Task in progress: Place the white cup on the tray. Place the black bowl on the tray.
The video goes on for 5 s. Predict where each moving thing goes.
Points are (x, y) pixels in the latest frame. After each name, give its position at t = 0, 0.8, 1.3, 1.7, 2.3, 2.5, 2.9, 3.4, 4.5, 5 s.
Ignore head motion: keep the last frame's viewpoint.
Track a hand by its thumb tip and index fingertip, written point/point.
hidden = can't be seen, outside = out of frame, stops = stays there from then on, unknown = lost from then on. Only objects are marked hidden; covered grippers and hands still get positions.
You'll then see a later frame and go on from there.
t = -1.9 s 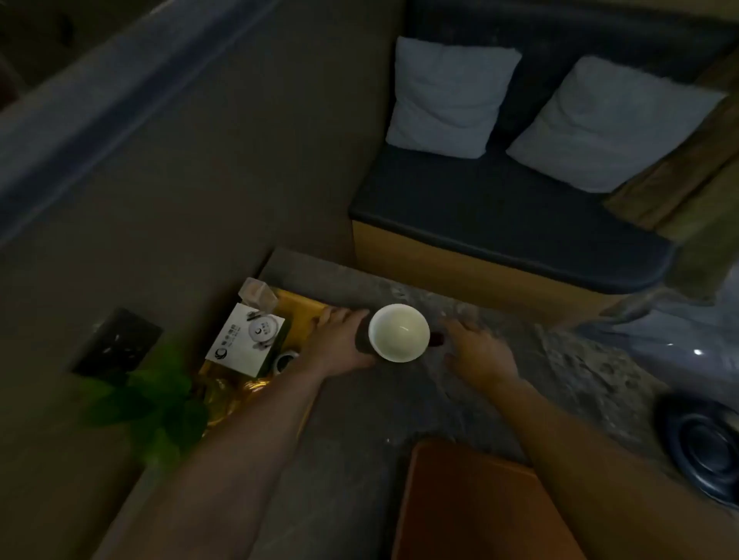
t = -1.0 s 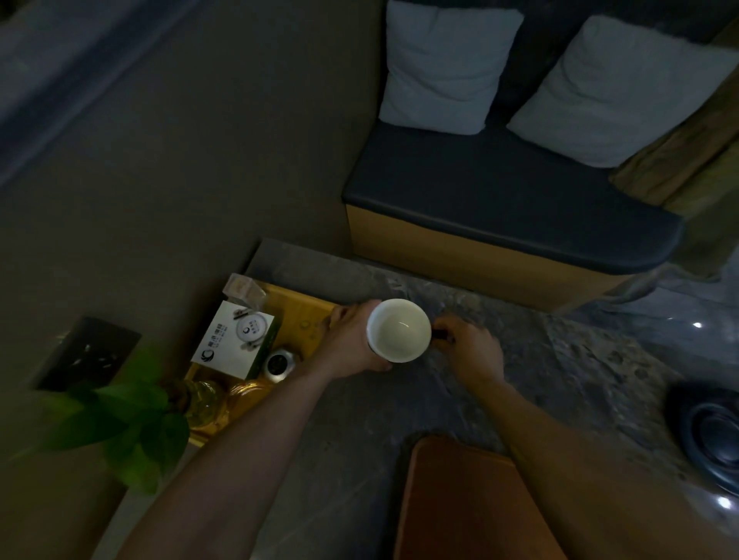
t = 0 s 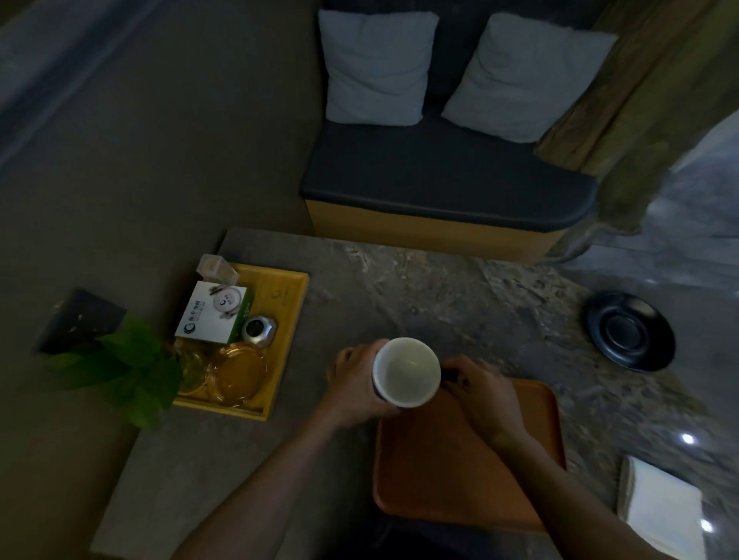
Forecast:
white cup with dark handle: (406, 373) (412, 397) (409, 395) (405, 390) stops
left hand: (410, 408)/(396, 343) (397, 417)/(404, 353) (399, 412)/(391, 352) (391, 445)/(376, 412) (553, 535)/(538, 500) (579, 531)/(560, 491) (578, 456)/(565, 426) (570, 364)/(556, 348) (606, 355)/(592, 291) (609, 362)/(599, 295)
right hand: (443, 382)/(442, 369) (438, 427)/(441, 415) (431, 432)/(437, 416) (466, 455)/(467, 442) outside/(668, 548) outside outside (717, 425)/(719, 392) (653, 372)/(679, 323) (655, 378)/(678, 325)

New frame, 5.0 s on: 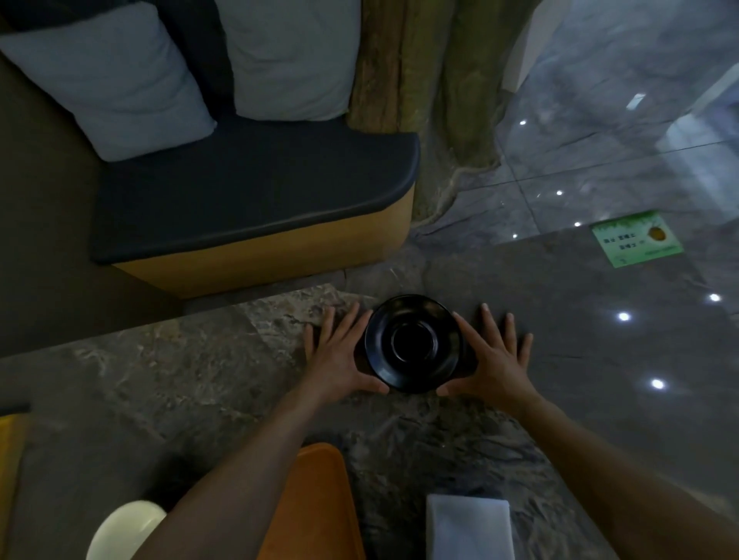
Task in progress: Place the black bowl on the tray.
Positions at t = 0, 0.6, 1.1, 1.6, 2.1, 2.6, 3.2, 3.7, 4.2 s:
shallow black bowl: (412, 343) (413, 413) outside outside outside outside outside outside outside
left hand: (391, 388)/(369, 307) (388, 479)/(350, 372) outside/(302, 534) outside outside outside outside/(216, 558) outside outside
right hand: (436, 393)/(456, 313) (445, 478)/(464, 367) outside/(442, 500) outside outside/(335, 547) outside/(333, 511) outside/(335, 503) outside/(344, 503) outside

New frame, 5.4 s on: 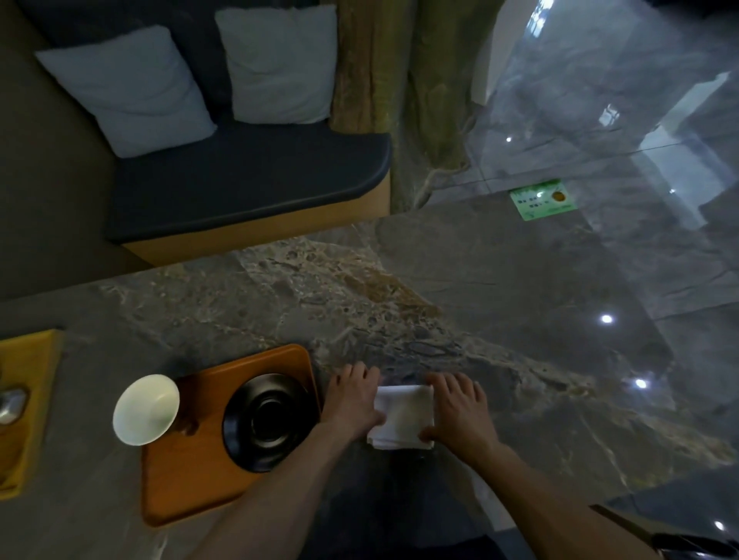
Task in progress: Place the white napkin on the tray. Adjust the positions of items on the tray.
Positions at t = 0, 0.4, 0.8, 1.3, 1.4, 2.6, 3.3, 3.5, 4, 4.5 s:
folded white napkin: (402, 417) (396, 428) (351, 455) (210, 512) (191, 520) (159, 488) (160, 479) (164, 478) (146, 485) (146, 485)
left hand: (382, 414)/(377, 386) (381, 429)/(375, 418) (305, 426)/(323, 430) (168, 481)/(186, 479) (145, 489)/(169, 492) (151, 497)/(141, 463) (152, 518)/(156, 485) (152, 518)/(156, 487) (127, 501)/(129, 461) (131, 439)/(127, 379)
right hand: (419, 435)/(423, 381) (419, 420)/(419, 413) (370, 410)/(366, 410) (251, 437)/(236, 455) (227, 447)/(213, 462) (185, 478)/(200, 439) (184, 503)/(199, 462) (193, 506)/(202, 475) (176, 488)/(190, 450) (127, 447)/(162, 383)

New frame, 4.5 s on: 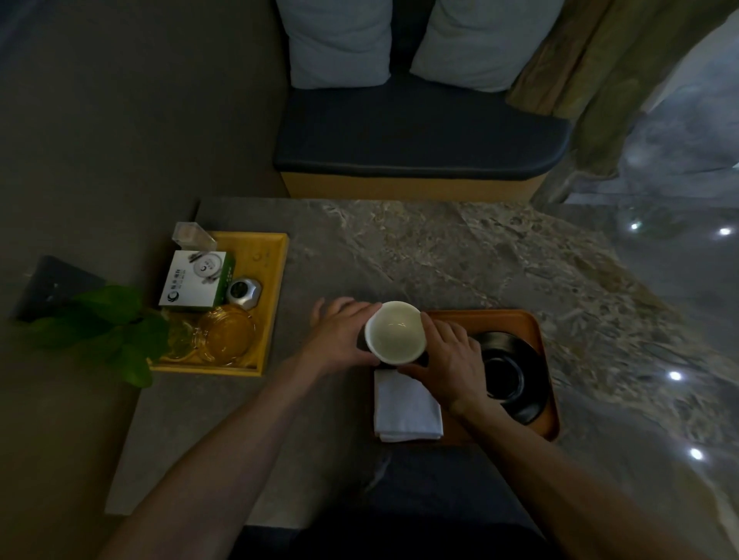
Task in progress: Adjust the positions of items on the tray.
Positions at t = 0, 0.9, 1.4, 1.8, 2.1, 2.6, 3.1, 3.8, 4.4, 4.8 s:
left hand: (381, 357)/(378, 299) (397, 369)/(384, 299) (398, 365)/(385, 298) (403, 365)/(388, 297) (403, 365)/(388, 299) (402, 366)/(386, 297) (392, 396)/(380, 377) (472, 419)/(459, 377) (481, 421)/(451, 361) (482, 418)/(451, 361)
right hand: (397, 363)/(420, 312) (444, 345)/(442, 323) (453, 337)/(440, 327) (456, 337)/(444, 326) (455, 337)/(444, 327) (452, 339)/(443, 326) (500, 399)/(505, 379) (556, 426)/(555, 374) (542, 421)/(548, 354) (537, 416)/(544, 353)

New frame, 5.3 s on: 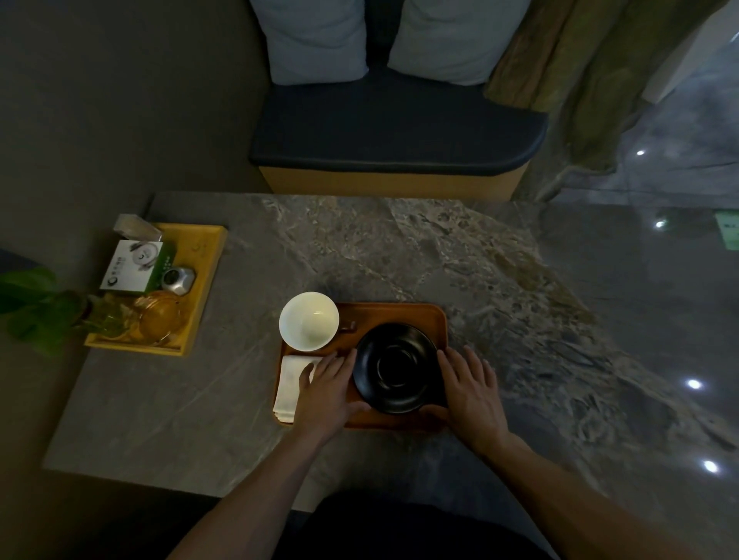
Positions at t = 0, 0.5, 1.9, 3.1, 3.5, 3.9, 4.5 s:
left hand: (370, 400)/(352, 345) (368, 399)/(349, 344) (364, 397)/(348, 343) (281, 433)/(284, 404) (275, 421)/(283, 371) (286, 415)/(297, 365) (285, 413)/(293, 370)
right hand: (421, 406)/(442, 350) (420, 403)/(439, 348) (418, 397)/(440, 344) (360, 458)/(365, 434) (318, 432)/(326, 382) (321, 416)/(325, 362) (320, 406)/(313, 362)

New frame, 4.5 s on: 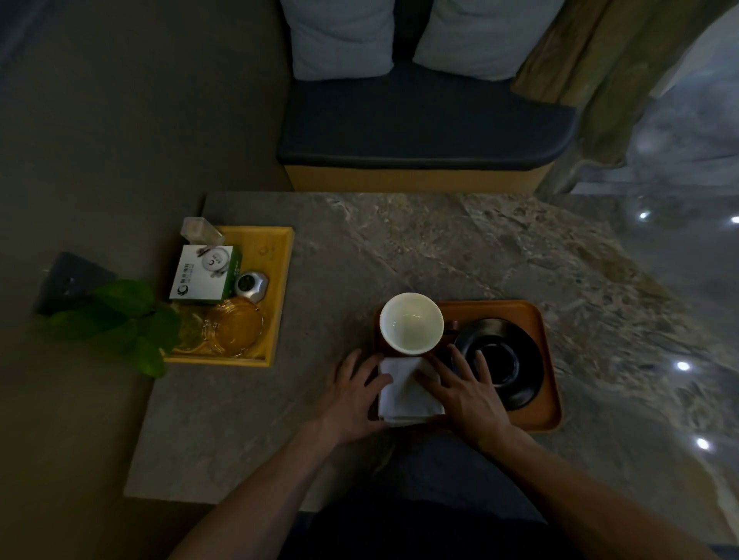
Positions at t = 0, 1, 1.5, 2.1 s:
left hand: (392, 421)/(389, 375) (397, 425)/(398, 371) (396, 421)/(398, 369) (389, 439)/(391, 392)
right hand: (427, 411)/(413, 365) (431, 416)/(427, 362) (435, 419)/(427, 364) (427, 438)/(432, 392)

